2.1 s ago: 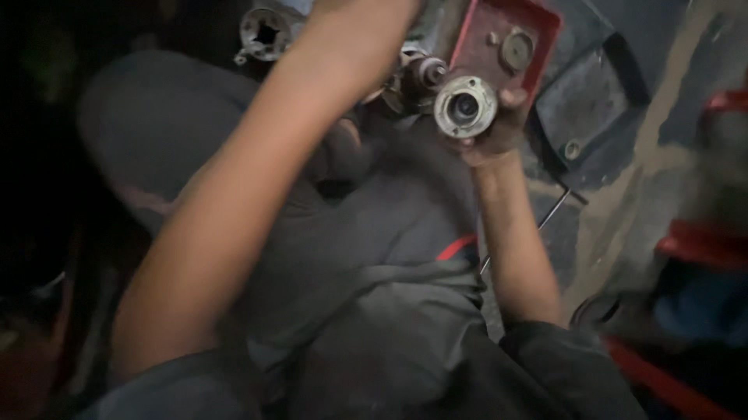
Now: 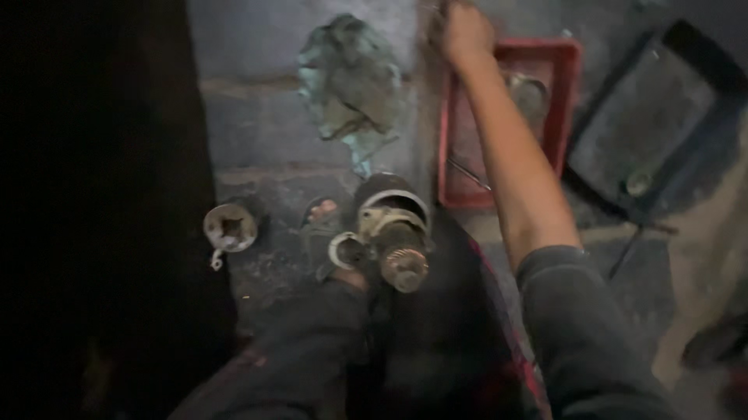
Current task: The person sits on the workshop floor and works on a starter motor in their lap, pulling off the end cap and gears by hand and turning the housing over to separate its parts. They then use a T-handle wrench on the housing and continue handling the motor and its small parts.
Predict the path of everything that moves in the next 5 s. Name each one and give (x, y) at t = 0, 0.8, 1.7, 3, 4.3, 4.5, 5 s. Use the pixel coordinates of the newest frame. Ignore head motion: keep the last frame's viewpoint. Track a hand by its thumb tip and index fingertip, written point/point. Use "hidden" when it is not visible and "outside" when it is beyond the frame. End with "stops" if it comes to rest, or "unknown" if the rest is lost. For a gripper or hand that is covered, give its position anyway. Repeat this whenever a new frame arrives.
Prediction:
cylindrical metal solenoid: hidden hidden outside outside (414, 384) (407, 385) (392, 377)
left hand: (401, 323)/(379, 297) (377, 261)/(357, 232) outside outside outside/(402, 332) outside/(403, 329) (391, 411)/(381, 324)
right hand: (438, 18)/(442, 6) (414, 5)/(421, 1) outside outside outside/(400, 342) outside/(394, 345) (398, 409)/(394, 348)

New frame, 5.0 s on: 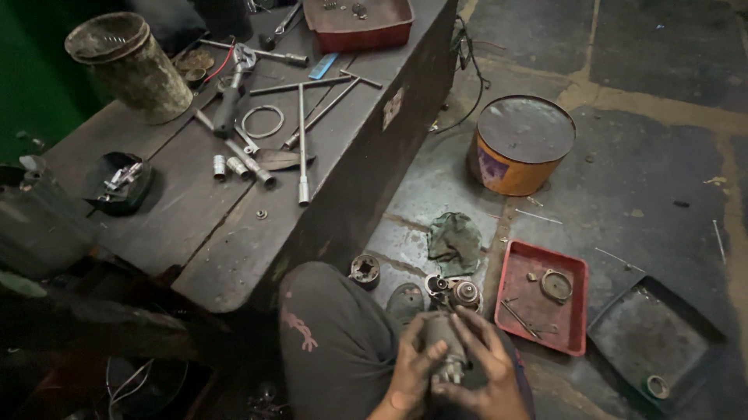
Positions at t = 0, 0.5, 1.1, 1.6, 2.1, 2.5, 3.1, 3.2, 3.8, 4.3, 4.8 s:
cylindrical metal solenoid: (445, 344) (506, 307) (513, 292) (482, 280) (477, 284) (471, 289) (464, 289) (464, 288) (471, 282) (463, 275) (445, 281)
left hand: (444, 343)/(448, 317) (489, 292)/(464, 278) (503, 292)/(520, 283) (485, 292)/(486, 286) (447, 293)/(460, 301) (438, 295)/(440, 294) (448, 286)/(437, 299) (444, 287)/(437, 303) (449, 289)/(438, 297) (462, 264)/(452, 257) (446, 267)/(450, 259)
right hand: (436, 388)/(455, 317) (489, 324)/(519, 281) (502, 309)/(502, 266) (493, 296)/(480, 259) (484, 302)/(474, 266) (483, 304)/(474, 267) (473, 300)/(463, 268) (478, 299)/(462, 268) (475, 295)/(468, 263) (459, 292)/(457, 245) (452, 323)/(483, 264)

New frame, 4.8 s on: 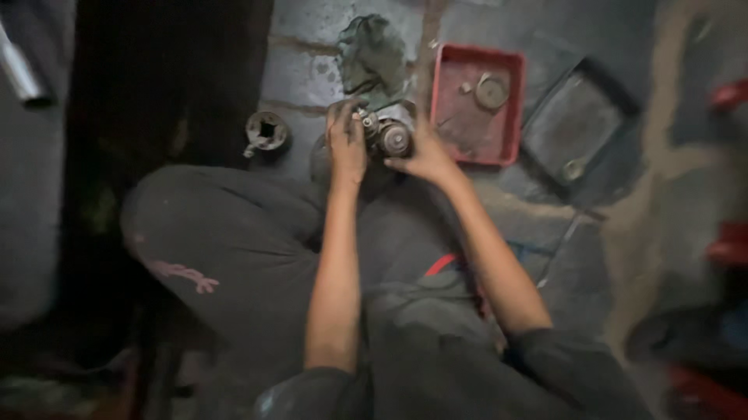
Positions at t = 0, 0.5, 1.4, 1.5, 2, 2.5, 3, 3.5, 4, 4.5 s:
cylindrical metal solenoid: (360, 120) (337, 125) (322, 142) (334, 142) (373, 230) (364, 256) (375, 259) (419, 221) (402, 254) (398, 281)
starter motor housing with armature: (392, 136) (378, 147) (379, 154) (392, 158) (423, 260) (411, 281) (411, 284) (415, 305) (408, 320) (412, 332)
left hand: (358, 103)/(361, 88) (356, 132)/(338, 109) (319, 127)/(305, 121) (323, 130)/(316, 123) (367, 205)/(374, 202) (357, 235)/(366, 229) (375, 229)/(370, 216) (431, 225)/(407, 193) (432, 249)/(423, 219) (418, 263)/(380, 212)
right hand: (378, 165)/(401, 86) (365, 173)/(389, 123) (377, 187)/(399, 134) (388, 197)/(411, 143) (436, 296)/(439, 250) (420, 312)/(421, 225) (403, 276)/(400, 210) (423, 264)/(430, 221) (411, 283)/(415, 234) (417, 296)/(413, 238)

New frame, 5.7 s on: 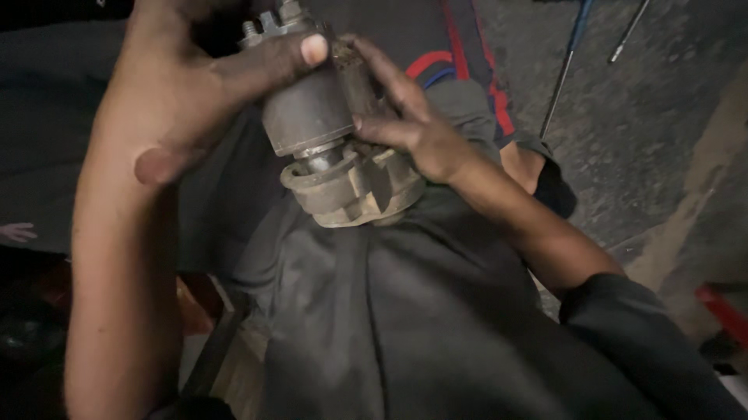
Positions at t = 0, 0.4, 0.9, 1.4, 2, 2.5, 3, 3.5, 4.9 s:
cylindrical metal solenoid: (302, 98) (311, 105) (306, 109) (306, 141) (297, 191) (300, 195) (315, 192) (316, 150) outside
starter motor housing with armature: (360, 169) (362, 170) (362, 176) (368, 172) (364, 166) (362, 167) (367, 168) (369, 153) (283, 35)
left hand: (315, 42)/outside (330, 40)/(265, 16) (294, 65)/(316, 18) (331, 140)/(287, 15) (325, 188)/(270, 99) (340, 214)/(255, 120) (366, 258)/(276, 119) (336, 218)/(291, 85) outside
right hand: (356, 128)/(354, 37) (350, 133)/(354, 42) (352, 139)/(347, 45) (353, 158)/(349, 53) (346, 162)/(341, 65) (349, 160)/(340, 60) (353, 155)/(348, 60) (348, 125)/(354, 39) (310, 4)/outside

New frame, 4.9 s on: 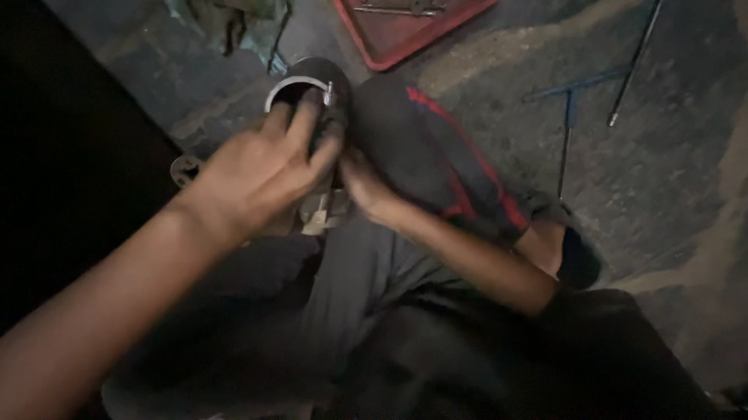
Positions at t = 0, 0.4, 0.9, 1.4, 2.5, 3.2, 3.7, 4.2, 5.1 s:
cylindrical metal solenoid: (313, 157) (317, 134) (329, 139) (328, 123) (351, 73) (354, 67) (363, 66) (354, 74) (358, 108)
starter motor housing with armature: (326, 198) (326, 161) (329, 165) (319, 155) (333, 121) (337, 116) (341, 113) (336, 119) (347, 143)
left hand: (280, 213)/(331, 125) (313, 160)/(352, 122) (306, 171)/(355, 124) (311, 151)/(359, 87) (328, 123)/(326, 88) (336, 113)/(341, 39) (341, 135)/(361, 22) (335, 141)/(357, 28) outside
right hand: (337, 150)/(322, 137) (343, 159)/(345, 130) (322, 193)/(365, 84) (299, 172)/(372, 77) (335, 139)/(371, 30) (340, 126)/(366, 21) (354, 125)/(375, 15) (349, 131)/(343, 22) (347, 173)/(337, 111)

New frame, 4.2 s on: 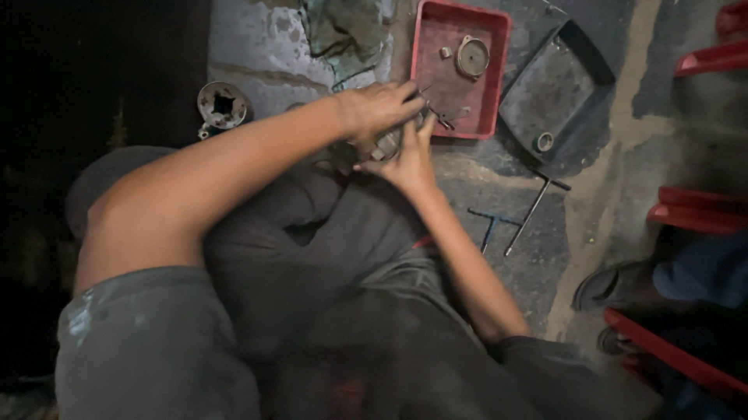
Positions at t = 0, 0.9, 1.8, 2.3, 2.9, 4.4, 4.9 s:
cylindrical metal solenoid: (397, 131) (370, 160) (378, 140) (385, 117) (391, 127) (417, 129) (414, 128)
starter motor housing with armature: (362, 152) (349, 177) (345, 153) (351, 135) (357, 134) (378, 129) (378, 127)
left hand: (354, 165)/(422, 105) (411, 86)/(408, 85) (413, 66)/(414, 63) (404, 58)/(399, 72) (362, 129)/(354, 124) (380, 143)/(376, 137) (371, 138)/(364, 134)
right hand: (359, 169)/(408, 100) (332, 201)/(360, 150) (342, 175)/(376, 128) (345, 142)/(381, 100) (355, 148)/(392, 98) (387, 147)/(429, 102) (378, 150)/(425, 105)

